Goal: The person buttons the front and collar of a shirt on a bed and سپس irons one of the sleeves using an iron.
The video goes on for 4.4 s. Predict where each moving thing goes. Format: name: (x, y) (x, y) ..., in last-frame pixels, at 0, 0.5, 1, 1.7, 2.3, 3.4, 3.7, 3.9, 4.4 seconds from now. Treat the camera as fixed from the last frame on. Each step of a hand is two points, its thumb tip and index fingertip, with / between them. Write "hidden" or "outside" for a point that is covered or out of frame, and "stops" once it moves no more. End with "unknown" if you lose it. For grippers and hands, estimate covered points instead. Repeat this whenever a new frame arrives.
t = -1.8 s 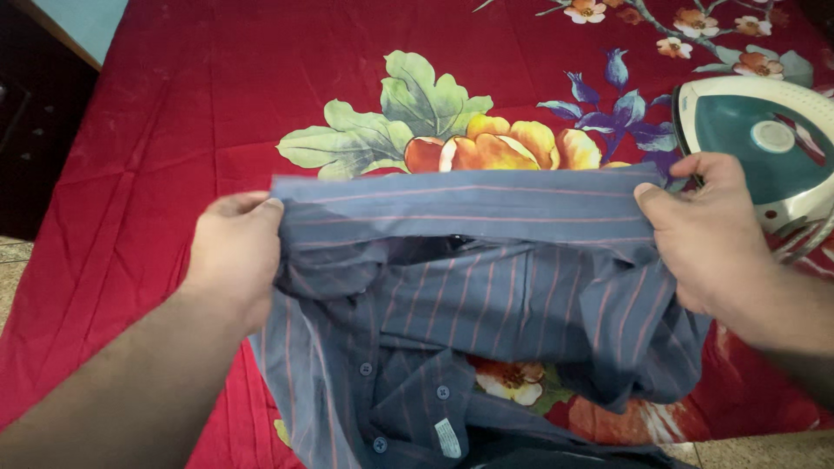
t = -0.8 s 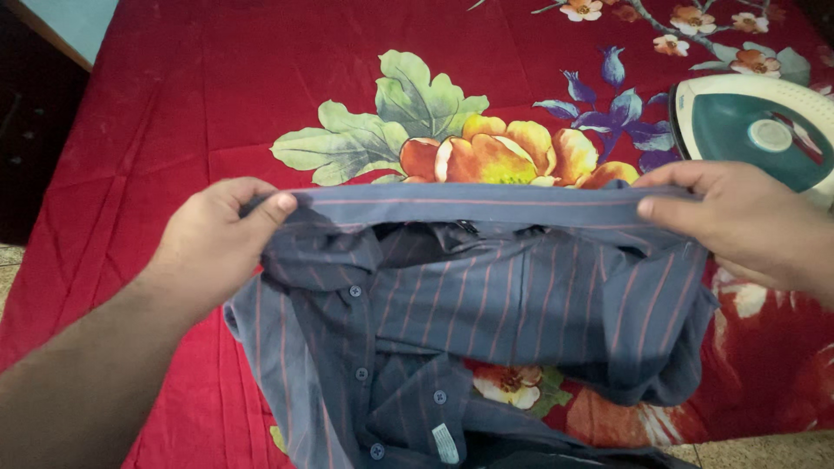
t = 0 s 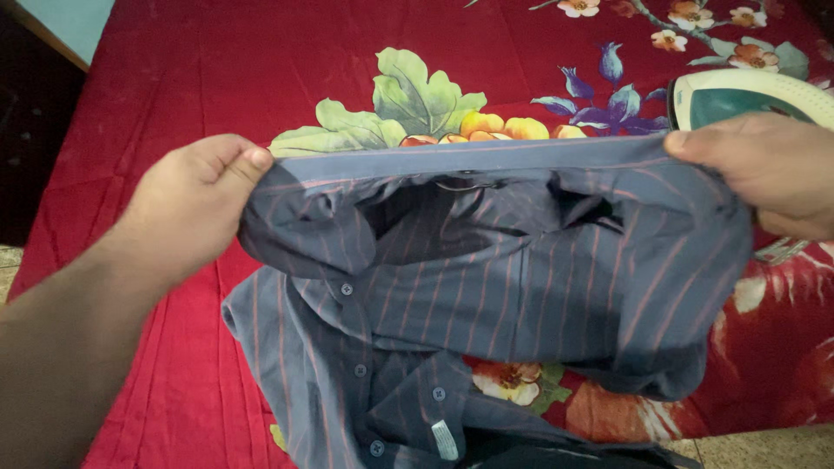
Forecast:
blue-gray striped button-up shirt: (476, 300) (475, 295) (475, 300) (483, 302) (483, 301) (485, 286) stops
left hand: (268, 154)/(279, 174) (298, 156)/(302, 171) (437, 204)/(411, 194) (492, 186)/(476, 176) (505, 184)/(502, 198) (491, 142)/(484, 165) (493, 132)/(490, 148) (491, 131)/(489, 148) (492, 150)/(484, 166)
right hand: (678, 142)/(663, 183) (655, 147)/(639, 171) (579, 184)/(567, 199) (515, 194)/(506, 184) (513, 181)/(505, 184) (542, 125)/(527, 111) (545, 128)/(533, 113) (559, 139)/(526, 116) (515, 142)/(510, 138)

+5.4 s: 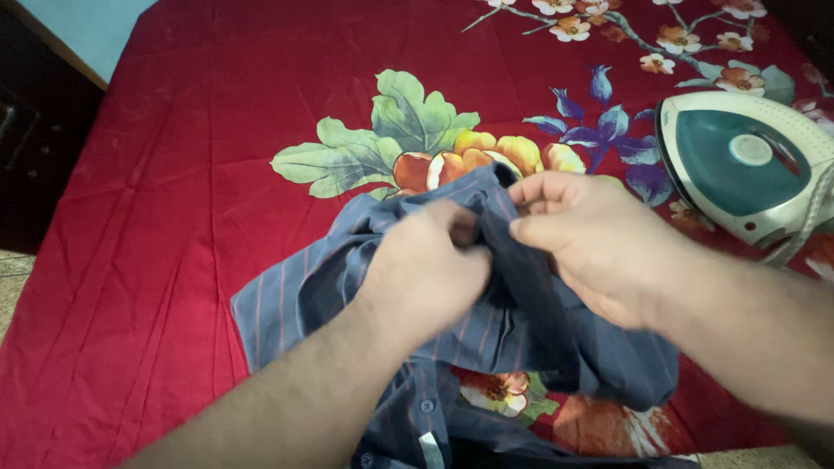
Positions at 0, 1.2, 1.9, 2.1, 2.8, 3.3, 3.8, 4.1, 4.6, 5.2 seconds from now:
left hand: (488, 255)/(480, 232) (503, 233)/(494, 219) (498, 222)/(487, 214) (492, 219)/(484, 207) (490, 219)/(479, 212) (492, 224)/(481, 209) (502, 213)/(489, 225) (507, 211)/(492, 227) (499, 219)/(492, 230) (501, 222)/(489, 231)
right hand: (510, 226)/(495, 204) (510, 198)/(500, 209) (504, 223)/(516, 217) (505, 220)/(502, 208) (514, 230)/(496, 220) (508, 217)/(497, 219) (495, 229)/(493, 229) (501, 225)/(494, 223) (502, 231)/(496, 227) (503, 232)/(498, 230)

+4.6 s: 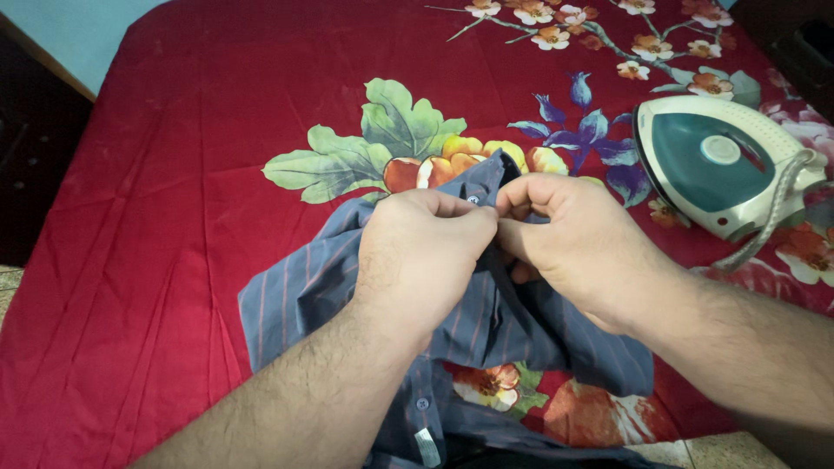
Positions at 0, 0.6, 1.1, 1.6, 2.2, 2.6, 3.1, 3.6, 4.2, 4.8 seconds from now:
left hand: (486, 219)/(480, 230) (488, 222)/(477, 231) (475, 233)/(472, 233) (477, 231)/(471, 229) (480, 233)/(473, 236) (478, 241)/(470, 238) (482, 234)/(476, 232) (483, 238)/(474, 231) (481, 247)/(473, 240) (487, 240)/(480, 250)
right hand: (490, 230)/(483, 227) (490, 232)/(485, 229) (490, 244)/(484, 245) (497, 241)/(486, 246) (490, 245)/(487, 252) (493, 245)/(490, 252) (499, 236)/(493, 243) (499, 231)/(493, 243) (495, 248)/(494, 255) (500, 248)/(493, 253)

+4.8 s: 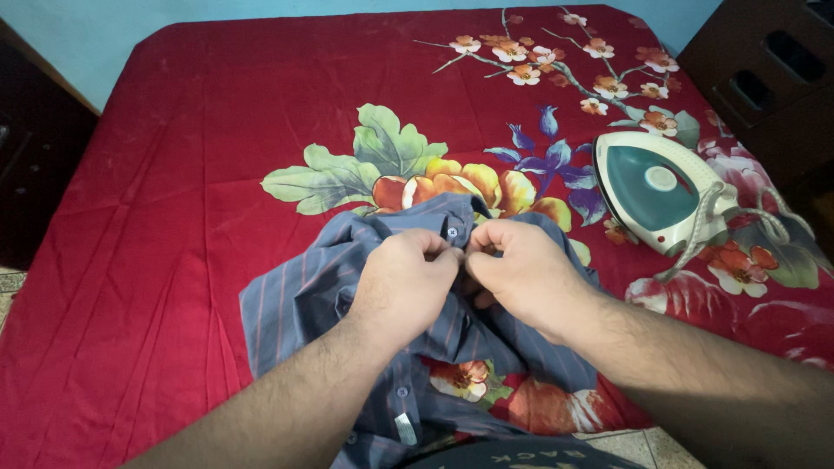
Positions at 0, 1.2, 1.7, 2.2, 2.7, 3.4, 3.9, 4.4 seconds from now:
right hand: (468, 262)/(462, 267) (469, 266)/(464, 273) (469, 268)/(465, 274) (474, 272)/(469, 279) (467, 272)/(469, 284) (472, 270)/(465, 277) (474, 258)/(469, 272) (473, 257)/(472, 267)

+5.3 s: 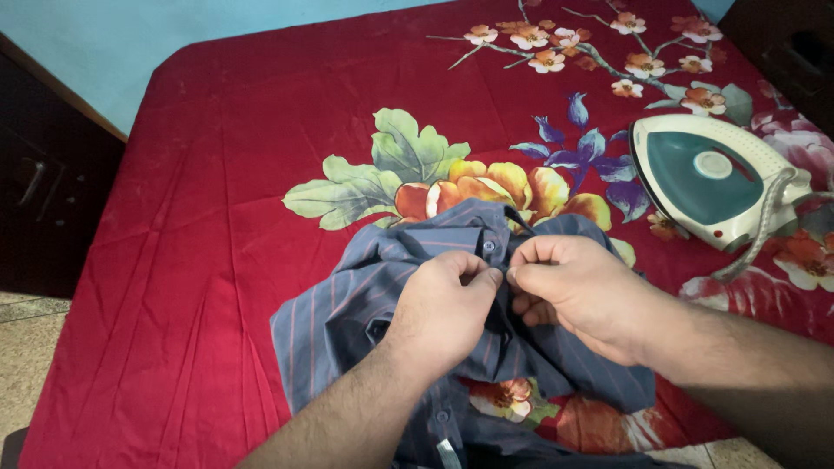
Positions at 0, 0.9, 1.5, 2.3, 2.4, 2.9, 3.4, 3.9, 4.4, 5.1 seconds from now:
blue-gray striped button-up shirt: (486, 349) (486, 352) (486, 355) (486, 353) (486, 353) (485, 348) (486, 346) (482, 347) (487, 352) (456, 322)
left hand: (495, 276)/(489, 288) (502, 290)/(486, 298) (505, 300)/(489, 300) (501, 286)/(488, 298) (501, 284)/(489, 297) (475, 244)/(470, 250) (482, 239)/(468, 232) (481, 259)/(471, 257) (493, 295)/(496, 258) (383, 246)/(362, 220)
right hand: (514, 273)/(511, 281) (514, 270)/(510, 282) (512, 270)/(510, 282) (512, 268)/(513, 278) (512, 268)/(513, 278) (534, 237)/(521, 232) (536, 236)/(517, 223) (499, 312)/(476, 280) (503, 299)/(484, 286) (528, 243)/(515, 231)

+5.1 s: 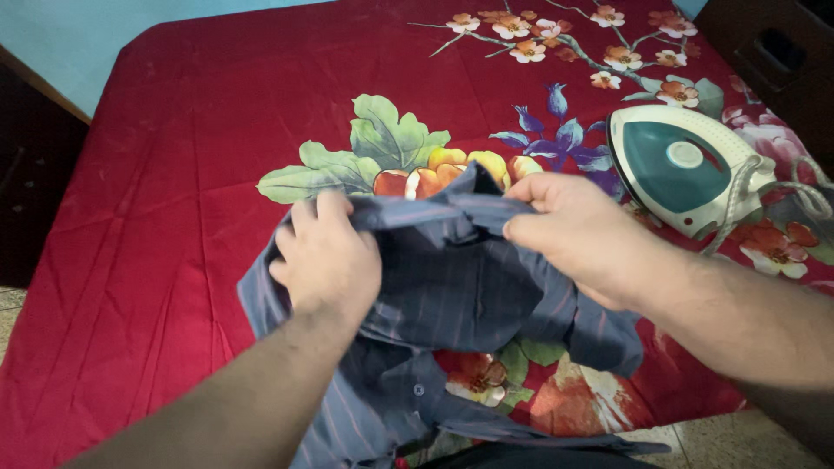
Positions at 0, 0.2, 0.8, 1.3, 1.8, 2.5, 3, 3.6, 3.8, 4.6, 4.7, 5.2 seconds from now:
blue-gray striped button-up shirt: (437, 310) (442, 307) (461, 329) stops
left hand: (365, 235)/(344, 208) (375, 213)/(371, 207) (461, 239)/(448, 223) (476, 242)/(467, 250) (475, 252)/(466, 262) (472, 259)/(466, 267) stops
right hand: (508, 231)/(496, 220) (516, 191)/(520, 197) (476, 233)/(456, 242) (487, 231)/(477, 249) (487, 238)/(471, 247) (488, 247)/(480, 257) (487, 251)/(485, 265) (484, 252)/(482, 266) (484, 250)/(484, 266) (484, 245)/(490, 262) (481, 245)/(488, 264) (482, 251)/(477, 255)

